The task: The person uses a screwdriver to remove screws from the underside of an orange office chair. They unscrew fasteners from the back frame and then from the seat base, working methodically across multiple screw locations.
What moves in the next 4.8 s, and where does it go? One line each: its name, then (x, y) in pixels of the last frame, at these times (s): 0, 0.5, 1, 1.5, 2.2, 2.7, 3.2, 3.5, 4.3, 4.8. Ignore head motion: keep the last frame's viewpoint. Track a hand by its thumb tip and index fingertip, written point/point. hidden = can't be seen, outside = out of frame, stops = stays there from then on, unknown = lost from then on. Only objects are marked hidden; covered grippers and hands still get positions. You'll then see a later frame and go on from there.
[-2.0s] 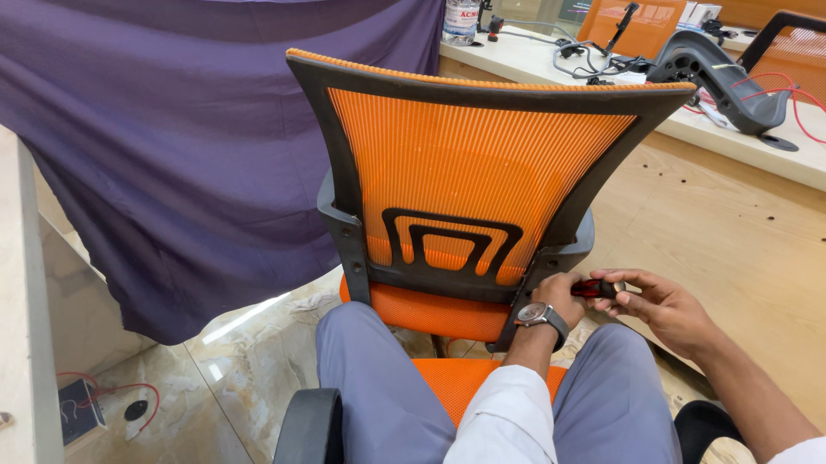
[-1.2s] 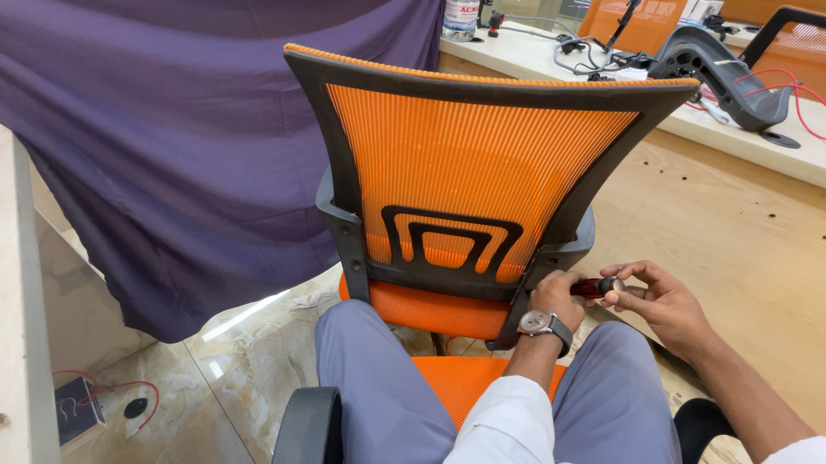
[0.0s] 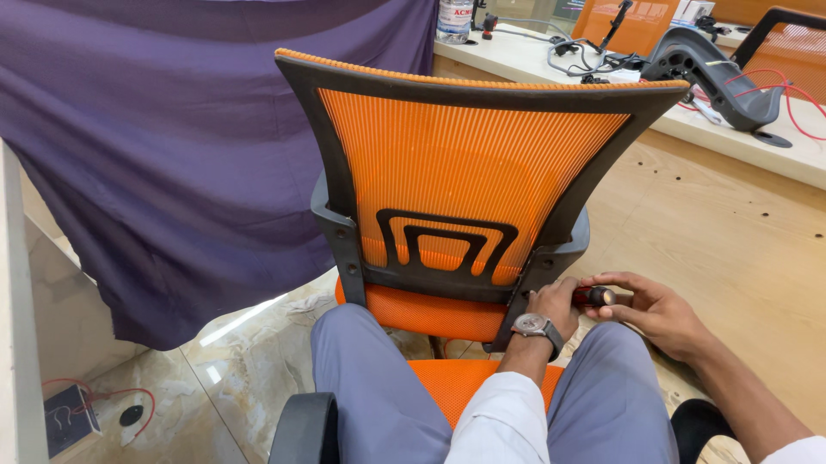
right hand: (605, 314)/(595, 284) (611, 310)/(595, 286) (625, 302)/(606, 286) (618, 301)/(615, 282) (603, 296)/(596, 275) (606, 296)/(604, 274) (602, 304)/(593, 286) (602, 300)/(594, 284) (597, 308)/(593, 284) (601, 301)/(590, 287)

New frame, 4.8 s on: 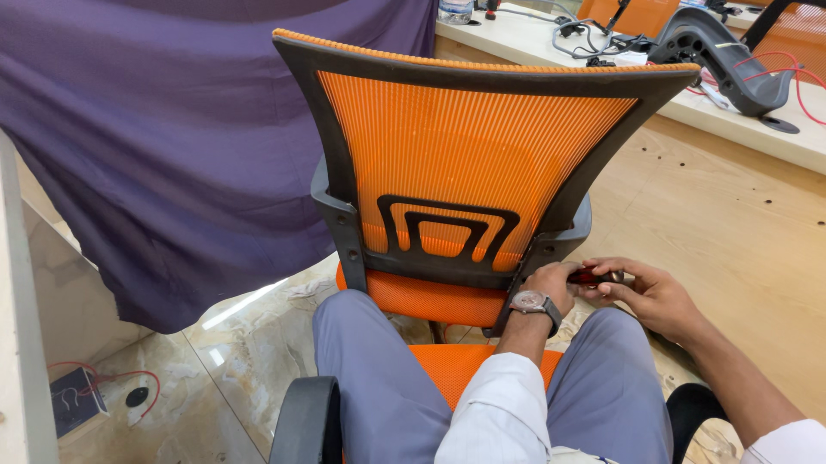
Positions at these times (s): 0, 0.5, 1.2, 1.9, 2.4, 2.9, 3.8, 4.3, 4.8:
red and black screwdriver: (586, 276) (585, 278) (592, 263) (596, 263) (596, 264) (598, 266) (582, 271) (615, 263) (598, 258)
left hand: (573, 288)/(582, 265) (569, 290)/(581, 265) (595, 282)/(583, 264) (583, 278)/(586, 259) (586, 272)/(587, 258) (594, 280)/(586, 266) (566, 306)/(573, 259) (615, 275)/(603, 254) (606, 276)/(598, 247)
right hand: (604, 288)/(593, 274) (603, 294)/(592, 278) (600, 272)/(596, 252) (605, 275)/(596, 248) (607, 273)/(600, 249) (606, 275)/(598, 254) (590, 280)/(595, 259) (615, 270)/(611, 252) (608, 262)/(601, 243)

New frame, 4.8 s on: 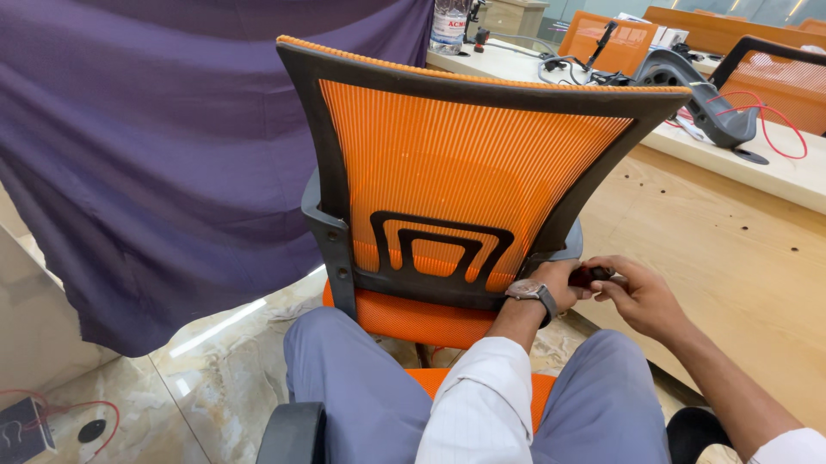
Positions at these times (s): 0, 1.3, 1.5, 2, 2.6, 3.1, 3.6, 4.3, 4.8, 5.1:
red and black screwdriver: (585, 276) (588, 278) (588, 283) (587, 285) (589, 282) (583, 295) (580, 296) (586, 287) (583, 282) (591, 282)
left hand: (593, 294)/(584, 266) (596, 298)/(577, 272) (589, 297)/(579, 285) (595, 300)/(571, 280) (593, 301)/(570, 281) (583, 298)/(566, 282) (584, 314)/(568, 296) (576, 308)/(565, 290) (582, 299)/(570, 280) (591, 297)/(582, 277)
right hand: (595, 280)/(588, 261) (603, 285)/(601, 264) (606, 290)/(596, 266) (607, 292)/(599, 268) (607, 288)/(598, 271) (596, 302)/(595, 288) (587, 310)/(588, 294) (597, 292)/(600, 275) (593, 291)/(583, 272) (595, 291)/(589, 272)

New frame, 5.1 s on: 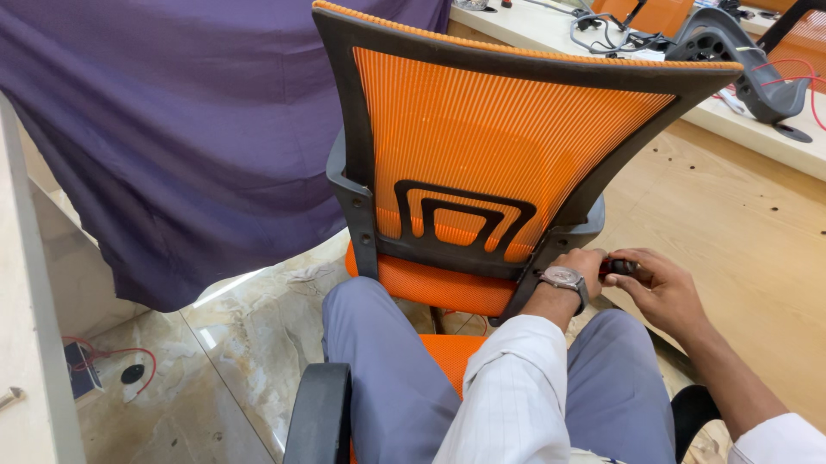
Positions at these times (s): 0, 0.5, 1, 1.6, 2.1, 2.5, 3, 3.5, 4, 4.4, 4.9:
left hand: (610, 281)/(602, 261) (608, 282)/(603, 264) (611, 283)/(605, 261) (615, 285)/(608, 262) (600, 281)/(605, 259) (609, 281)/(610, 256) (613, 292)/(608, 265) (616, 294)/(613, 271) (610, 300)/(600, 268) (608, 284)/(602, 261) (604, 293)/(601, 274)
right hand: (616, 276)/(611, 257) (613, 274)/(622, 256) (621, 276)/(617, 259) (612, 271)/(613, 259) (622, 282)/(618, 262) (619, 277)/(617, 255) (614, 286)/(614, 268) (624, 286)/(617, 274) (621, 278)/(620, 275) (629, 272)/(619, 257) (611, 291)/(608, 275)

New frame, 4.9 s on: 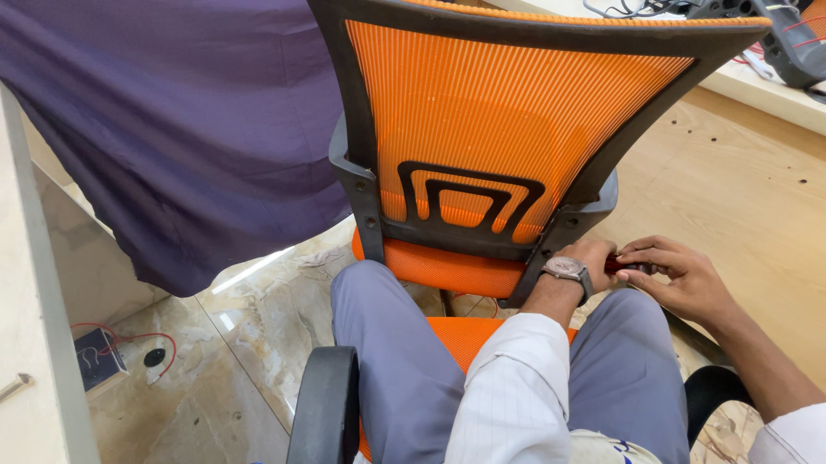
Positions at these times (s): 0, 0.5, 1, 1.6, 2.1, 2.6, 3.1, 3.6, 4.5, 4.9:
red and black screwdriver: (621, 264) (615, 248) (618, 242) (619, 244) (628, 252) (631, 234) (639, 234) (667, 231) (649, 240) (645, 246)
left hand: (617, 276)/(614, 256) (609, 263)/(604, 245) (611, 259)/(604, 241) (613, 258)/(605, 239) (612, 261)/(611, 247) (584, 264)/(585, 254) (609, 251)/(614, 234) (633, 245)/(642, 225) (638, 248)/(641, 233) (639, 257)/(640, 237)
right hand: (625, 274)/(621, 258) (638, 257)/(633, 237) (635, 252)/(633, 229) (616, 248)/(632, 233) (615, 254)/(622, 246) (644, 239)/(651, 226) (649, 239)/(660, 226) (655, 231)/(674, 214) (650, 246)/(652, 232) (641, 256)/(646, 238)

